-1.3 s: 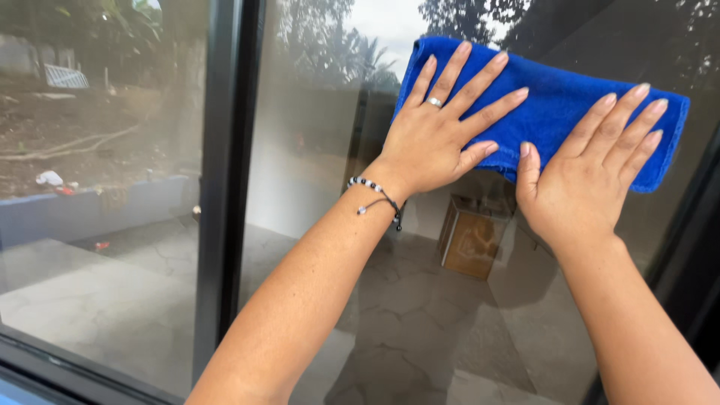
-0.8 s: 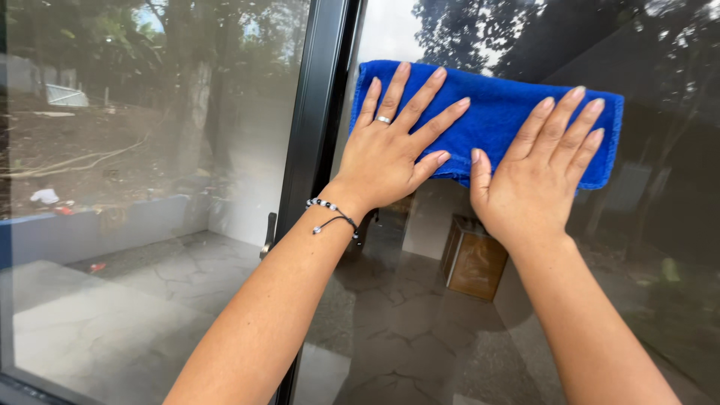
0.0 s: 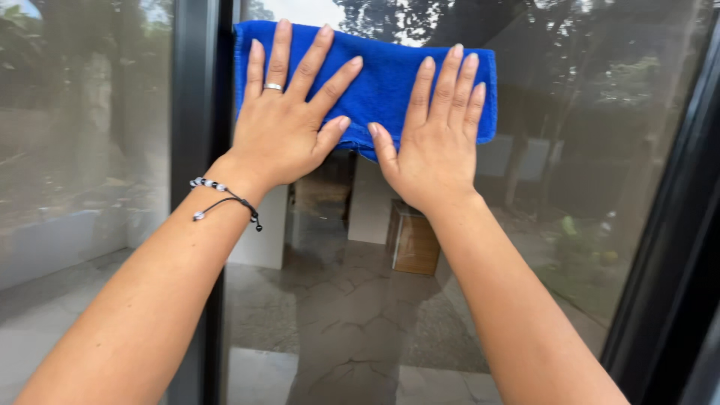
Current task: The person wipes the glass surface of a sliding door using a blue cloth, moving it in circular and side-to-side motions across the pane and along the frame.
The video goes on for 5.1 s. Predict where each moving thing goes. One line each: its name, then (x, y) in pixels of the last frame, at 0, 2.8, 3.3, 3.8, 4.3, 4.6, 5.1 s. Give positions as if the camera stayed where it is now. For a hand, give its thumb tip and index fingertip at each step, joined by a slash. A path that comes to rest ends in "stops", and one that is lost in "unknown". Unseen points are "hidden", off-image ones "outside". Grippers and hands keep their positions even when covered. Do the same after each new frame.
blue microfiber cloth: (367, 90) hidden hidden (543, 368) outside outside outside

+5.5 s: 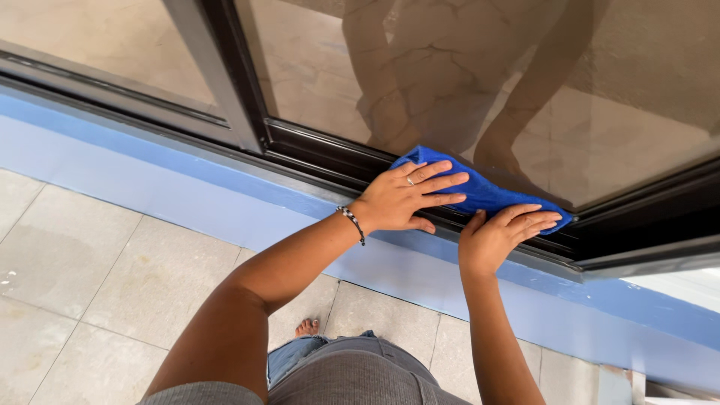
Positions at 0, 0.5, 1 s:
blue microfiber cloth: (478, 191) (385, 160) (357, 152)
left hand: (443, 241)/(471, 201) (354, 206)/(370, 166) (351, 191)/(315, 143)
right hand: (482, 219)/(539, 210) (384, 193)/(437, 175) (362, 181)/(403, 160)

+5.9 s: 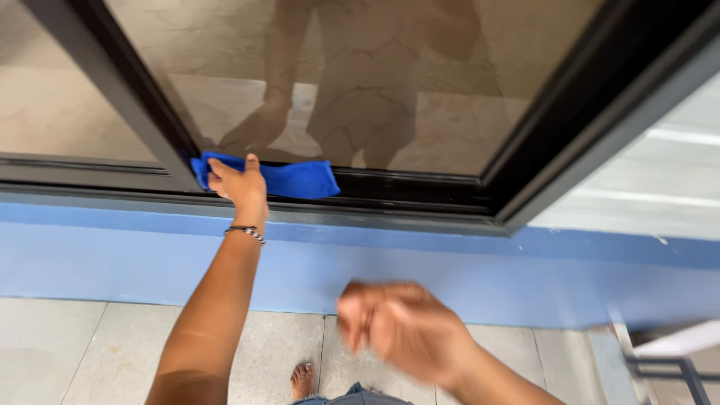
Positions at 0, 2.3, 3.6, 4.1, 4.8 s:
blue microfiber cloth: (270, 179) (246, 347) (283, 182) (297, 190) (308, 189)
left hand: (251, 150)/(201, 157) (161, 379)/(165, 369) (244, 179)/(209, 179) (266, 203)/(249, 173) (306, 185)/(271, 179)

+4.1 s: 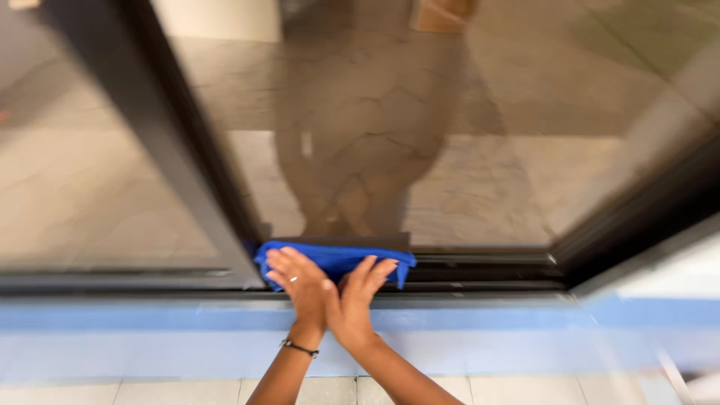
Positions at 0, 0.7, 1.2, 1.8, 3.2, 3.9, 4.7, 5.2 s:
blue microfiber cloth: (334, 261) (344, 258) (434, 257) (473, 254) (479, 248) (497, 244) (470, 231) (343, 242)
left hand: (301, 277)/(282, 249) (336, 250)/(303, 251) (405, 260)/(398, 246) (449, 261)/(447, 240) (494, 260)/(455, 228) (473, 256)/(460, 229) (438, 238)/(428, 212) (327, 227)/(281, 218)
right hand: (325, 285)/(372, 256) (370, 258)/(415, 256) (473, 242)/(510, 253) (497, 239)/(541, 249) (531, 270)/(564, 248) (515, 258)/(562, 233) (465, 245)/(520, 215) (331, 253)/(389, 213)

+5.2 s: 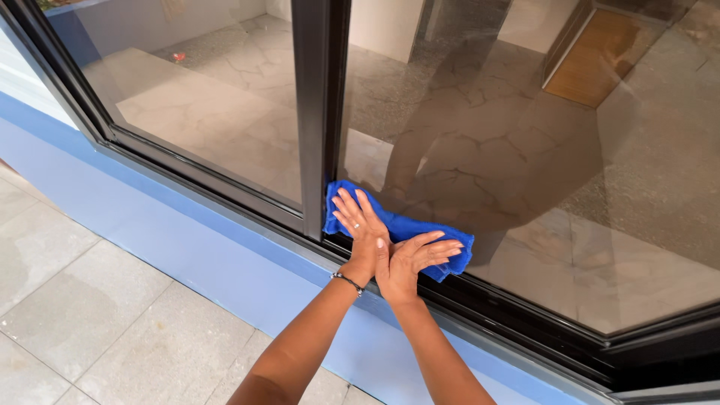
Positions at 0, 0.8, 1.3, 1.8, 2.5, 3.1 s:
blue microfiber cloth: (397, 231) (469, 241) (567, 279) (554, 275) (623, 261) (603, 231)
left hand: (390, 212)/(358, 184) (449, 228)/(435, 196) (532, 266)/(541, 237) (545, 287)/(546, 243) (595, 272)/(640, 230) (558, 255)/(610, 211)
right hand: (383, 237)/(450, 228) (467, 259)/(544, 267) (566, 299)/(646, 304) (553, 307)/(616, 297) (595, 273)/(675, 252) (561, 251)/(635, 222)

